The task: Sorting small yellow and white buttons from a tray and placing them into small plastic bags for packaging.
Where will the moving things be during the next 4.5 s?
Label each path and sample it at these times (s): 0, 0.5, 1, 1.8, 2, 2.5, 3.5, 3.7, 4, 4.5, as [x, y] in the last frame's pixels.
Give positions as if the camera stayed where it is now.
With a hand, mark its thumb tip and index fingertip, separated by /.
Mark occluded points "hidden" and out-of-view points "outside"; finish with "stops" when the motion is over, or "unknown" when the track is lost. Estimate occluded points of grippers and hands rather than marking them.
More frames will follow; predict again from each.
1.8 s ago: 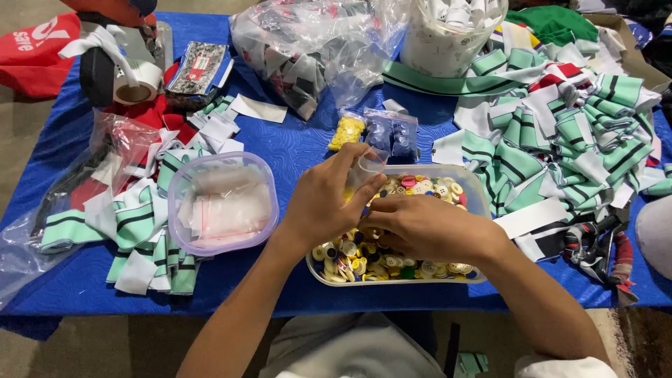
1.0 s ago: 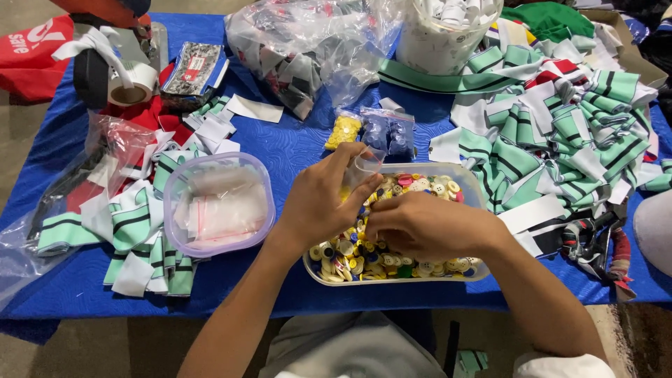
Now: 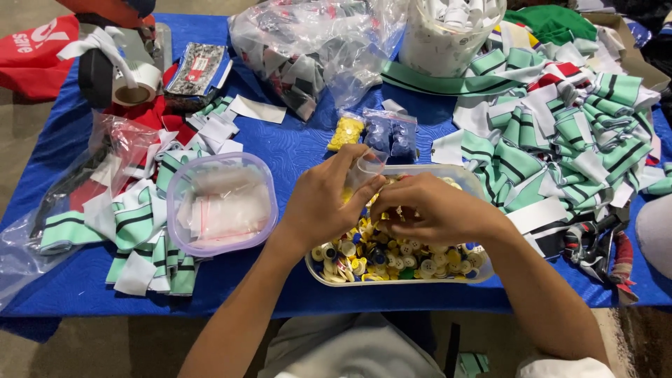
small clear zip bag with yellow buttons: [362, 173] [377, 191] [375, 191] [378, 170] [378, 174] [381, 167] [386, 172] [388, 167] [385, 169] [381, 170]
left hand: [382, 182]/[374, 156] [385, 212]/[384, 172] [386, 212]/[385, 170] [380, 198]/[385, 162] [384, 193]/[378, 182] [382, 188]/[381, 170] [392, 201]/[390, 180] [389, 199]/[389, 177] [383, 200]/[387, 180] [383, 196]/[380, 181]
right hand: [384, 226]/[372, 224] [409, 181]/[392, 169] [408, 179]/[390, 165] [405, 167]/[397, 162] [399, 170]/[389, 163] [402, 164]/[394, 156] [416, 158]/[405, 154] [419, 155]/[407, 149] [410, 162]/[400, 155] [407, 164]/[397, 158]

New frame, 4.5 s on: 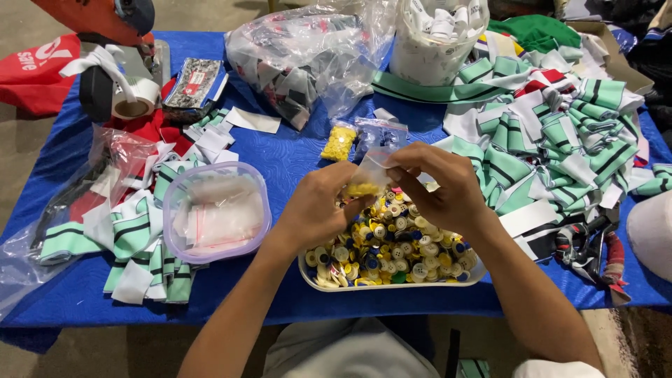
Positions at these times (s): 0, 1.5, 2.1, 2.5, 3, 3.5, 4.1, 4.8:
small clear zip bag with yellow buttons: [370, 175] [353, 188] [352, 182] [357, 183] [355, 186] [353, 181] stops
left hand: [373, 200]/[369, 186] [380, 206]/[361, 175] [378, 194]/[371, 154] [382, 202]/[363, 169] [380, 203]/[367, 174] [375, 195]/[357, 165] stops
right hand: [394, 168]/[383, 163] [377, 213]/[377, 202] [370, 209]/[367, 206] [389, 174]/[379, 172] [400, 164]/[384, 164] [373, 205]/[373, 206] [383, 192]/[370, 187] [387, 200]/[367, 195]

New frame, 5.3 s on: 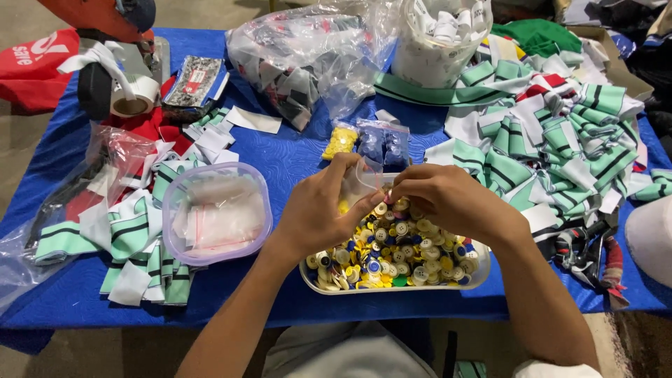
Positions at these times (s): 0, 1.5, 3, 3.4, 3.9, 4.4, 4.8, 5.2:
right hand: [407, 200]/[395, 202] [383, 243]/[374, 228] [392, 193]/[370, 196] [406, 223]/[390, 224] [383, 229]/[364, 218] [399, 209]/[374, 204] [394, 204]/[371, 196] [390, 207]/[371, 194]

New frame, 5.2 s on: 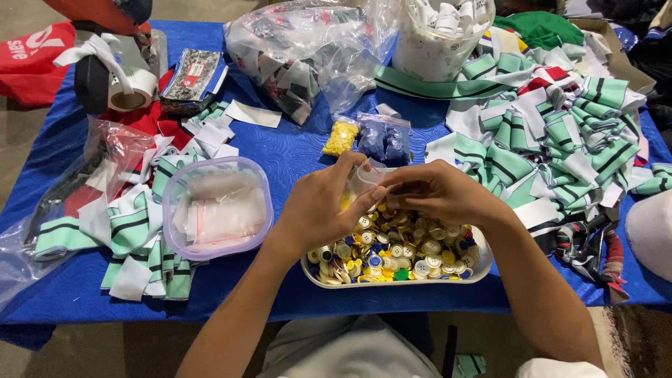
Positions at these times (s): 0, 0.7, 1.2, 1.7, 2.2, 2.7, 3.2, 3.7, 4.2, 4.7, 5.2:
left hand: [381, 195]/[368, 169] [381, 195]/[367, 170] [383, 201]/[369, 173] [382, 206]/[373, 178] [374, 189]/[365, 170] [378, 187]/[364, 169] [377, 187]/[365, 170] [377, 188]/[365, 171] [384, 202]/[370, 173] [385, 214]/[373, 186] [375, 180]/[360, 167]
right hand: [391, 202]/[371, 188] [395, 200]/[376, 188] [400, 177]/[388, 165] [404, 185]/[387, 178] [375, 225]/[357, 214] [394, 222]/[368, 212] [397, 188]/[374, 180] [396, 202]/[376, 181] [409, 198]/[388, 178] [394, 188]/[381, 176] [367, 256]/[352, 225]

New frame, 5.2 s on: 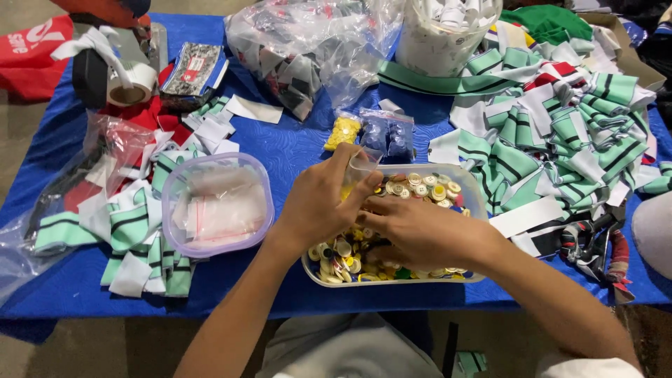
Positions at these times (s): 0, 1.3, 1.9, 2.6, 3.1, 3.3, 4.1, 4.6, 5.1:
right hand: [370, 254]/[356, 222] [397, 193]/[374, 183] [392, 205]/[372, 190] [398, 168]/[384, 188] [397, 185]/[379, 177] [399, 182]/[384, 170] [413, 174]/[390, 165] [372, 249]/[348, 236] [394, 208]/[376, 209]

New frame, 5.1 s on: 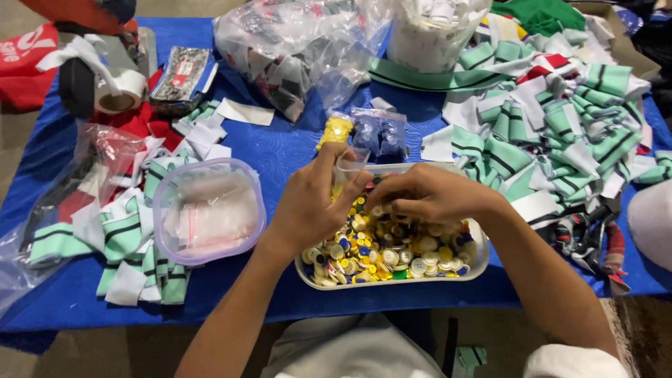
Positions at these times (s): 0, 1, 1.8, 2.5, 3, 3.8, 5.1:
small clear zip bag with yellow buttons: [348, 170] [350, 170] [350, 171] [351, 172] [352, 173] [364, 188] [342, 169]
left hand: [370, 172]/[355, 159] [371, 180]/[356, 164] [371, 179]/[355, 161] [371, 180]/[356, 161] [372, 182]/[357, 162] [380, 209]/[366, 178] [362, 174]/[350, 159]
right hand: [386, 208]/[369, 210] [383, 191]/[364, 177] [388, 187]/[373, 184] [396, 199]/[374, 191] [389, 202]/[371, 195] [398, 175]/[385, 157] [370, 222]/[360, 213]

